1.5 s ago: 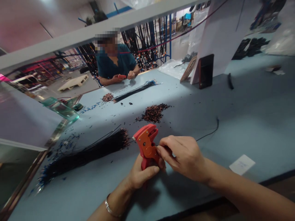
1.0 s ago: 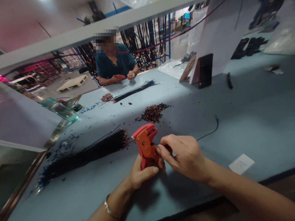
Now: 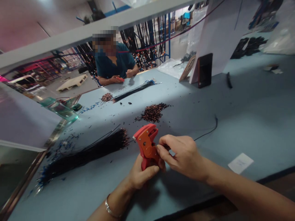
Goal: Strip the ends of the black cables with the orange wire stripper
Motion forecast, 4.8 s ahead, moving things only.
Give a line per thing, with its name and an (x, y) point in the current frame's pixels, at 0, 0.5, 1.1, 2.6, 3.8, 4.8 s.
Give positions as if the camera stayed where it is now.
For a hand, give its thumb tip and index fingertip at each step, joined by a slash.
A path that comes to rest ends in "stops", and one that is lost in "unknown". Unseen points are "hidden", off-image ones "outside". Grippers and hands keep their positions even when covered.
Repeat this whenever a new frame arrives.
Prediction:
orange wire stripper: (147, 147) (147, 147) (148, 147) (141, 143) (148, 149) (149, 151)
single thin black cable: (195, 140) (195, 140) (195, 141) (193, 138) (197, 125) (198, 127)
left hand: (160, 169)/(163, 164) (161, 168)/(163, 166) (162, 165)/(163, 167) (153, 156)/(154, 147) (155, 175)/(166, 158) (159, 172)/(164, 165)
right hand: (161, 144)/(162, 150) (160, 143)/(161, 149) (159, 145)/(161, 151) (158, 142)/(158, 144) (165, 129)/(162, 132) (165, 128)/(164, 133)

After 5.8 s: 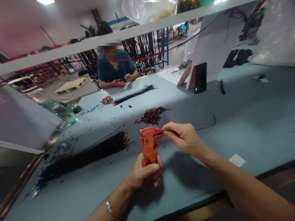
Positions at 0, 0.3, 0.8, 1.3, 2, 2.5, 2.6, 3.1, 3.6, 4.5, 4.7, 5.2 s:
orange wire stripper: (149, 150) (150, 151) (149, 150) (148, 148) (134, 141) (134, 142) (135, 142) (137, 141) (142, 144) stops
single thin black cable: (196, 130) (197, 130) (194, 132) (195, 130) (191, 132) (189, 137) (189, 142) (178, 154) (181, 160) (194, 150) (194, 151) (185, 155)
left hand: (160, 167)/(160, 167) (161, 166)/(160, 169) (158, 171)/(164, 161) (154, 172)/(163, 160) (143, 154)/(148, 141) (146, 157)/(150, 141) (147, 157)/(150, 141) (147, 157)/(153, 145) (152, 163)/(158, 150) (151, 163)/(157, 150) (150, 161)/(156, 151) (151, 162)/(156, 153)
right hand: (164, 131)/(163, 135) (165, 132)/(164, 136) (165, 131)/(162, 133) (165, 131)/(163, 133) (162, 139)/(160, 142) (160, 139)/(159, 141) (158, 140)/(158, 142) (158, 140)/(160, 143) (156, 144)/(156, 147) (155, 141)/(157, 145) (155, 140)/(157, 145) (164, 124)/(166, 129)

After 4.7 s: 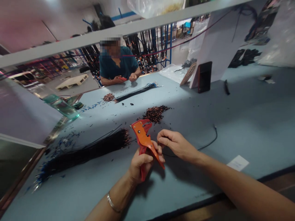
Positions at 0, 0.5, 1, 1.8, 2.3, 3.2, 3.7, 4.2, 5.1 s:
orange wire stripper: (143, 141) (145, 141) (144, 140) (138, 139) (138, 138) (147, 147) (149, 148) stops
single thin black cable: (197, 150) (189, 154) (189, 151) (200, 141) (197, 134) (198, 139) (196, 141) (196, 141) (198, 144)
left hand: (153, 159)/(158, 149) (153, 160)/(159, 151) (153, 158)/(158, 147) (148, 153)/(154, 138) (148, 153)/(153, 140) (159, 164)/(161, 144) (161, 164)/(165, 151) (161, 165)/(165, 152) (162, 166)/(165, 155)
right hand: (158, 138)/(160, 143) (167, 123)/(169, 127) (168, 125)/(163, 120) (162, 142)/(162, 148) (164, 134)/(162, 137) (168, 141)/(172, 150) (164, 145)/(169, 156) (162, 146)/(166, 157) (162, 147)/(164, 156)

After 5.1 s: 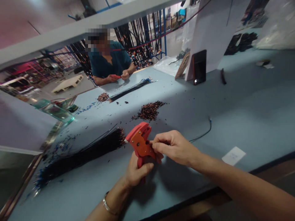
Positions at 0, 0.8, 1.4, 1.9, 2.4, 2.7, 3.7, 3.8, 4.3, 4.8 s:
orange wire stripper: (142, 149) (143, 150) (145, 150) (145, 148) (145, 146) (137, 143) (145, 145) (145, 145) (145, 147) (145, 150)
single thin black cable: (190, 141) (191, 141) (191, 141) (191, 141) (191, 141) (190, 140) (189, 118) (189, 118) (187, 121) (188, 121)
left hand: (155, 165)/(158, 154) (157, 165)/(161, 160) (158, 162)/(160, 163) (158, 158)/(158, 167) (157, 158)/(153, 164) (150, 156)/(151, 143) (150, 167)/(161, 144) (150, 168)/(161, 146) (150, 169)/(162, 145) (152, 173)/(164, 153)
right hand: (154, 146)/(157, 156) (153, 146)/(159, 156) (154, 147)/(160, 157) (153, 144)/(158, 154) (152, 142)/(160, 151) (151, 140)/(154, 150) (162, 123)/(157, 125) (161, 123)/(157, 126) (160, 125)/(156, 128) (160, 127)/(156, 130)

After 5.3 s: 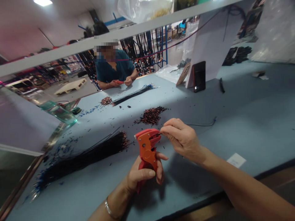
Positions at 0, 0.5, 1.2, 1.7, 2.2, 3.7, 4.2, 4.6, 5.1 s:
orange wire stripper: (147, 153) (147, 154) (148, 152) (149, 154) (150, 154) (148, 151) (152, 154) stops
single thin black cable: (189, 125) (189, 125) (195, 131) (197, 132) (198, 133) (196, 134) (204, 136) (209, 137) (211, 137)
left hand: (155, 175)/(165, 157) (156, 173)/(165, 162) (159, 170)/(164, 163) (160, 173)/(165, 167) (163, 173)/(169, 164) (161, 166)/(165, 150) (163, 171)/(168, 157) (165, 172)/(168, 166) (166, 171)/(165, 171)
right hand: (165, 131)/(160, 135) (165, 131)/(160, 135) (165, 133)/(161, 136) (166, 134)/(162, 136) (166, 133)/(162, 135) (167, 134)/(165, 138) (169, 138)/(175, 140) stops

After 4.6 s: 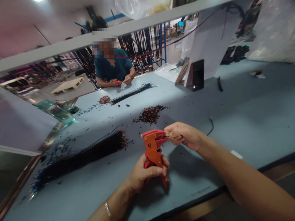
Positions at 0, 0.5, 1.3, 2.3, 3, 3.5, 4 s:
single thin black cable: (207, 135) (209, 135) (190, 145) (213, 131) (212, 130) (209, 131) (208, 134)
left hand: (164, 170)/(167, 164) (165, 169)/(164, 169) (166, 168)/(163, 173) (165, 169)/(165, 172) (166, 167)/(163, 173) (165, 166)/(161, 173) (161, 162)/(158, 170)
right hand: (170, 138)/(175, 137) (169, 137)/(174, 137) (168, 137)/(174, 139) (167, 136)/(172, 140) (167, 137)/(172, 140) (165, 135)/(170, 140) (163, 134)/(166, 138)

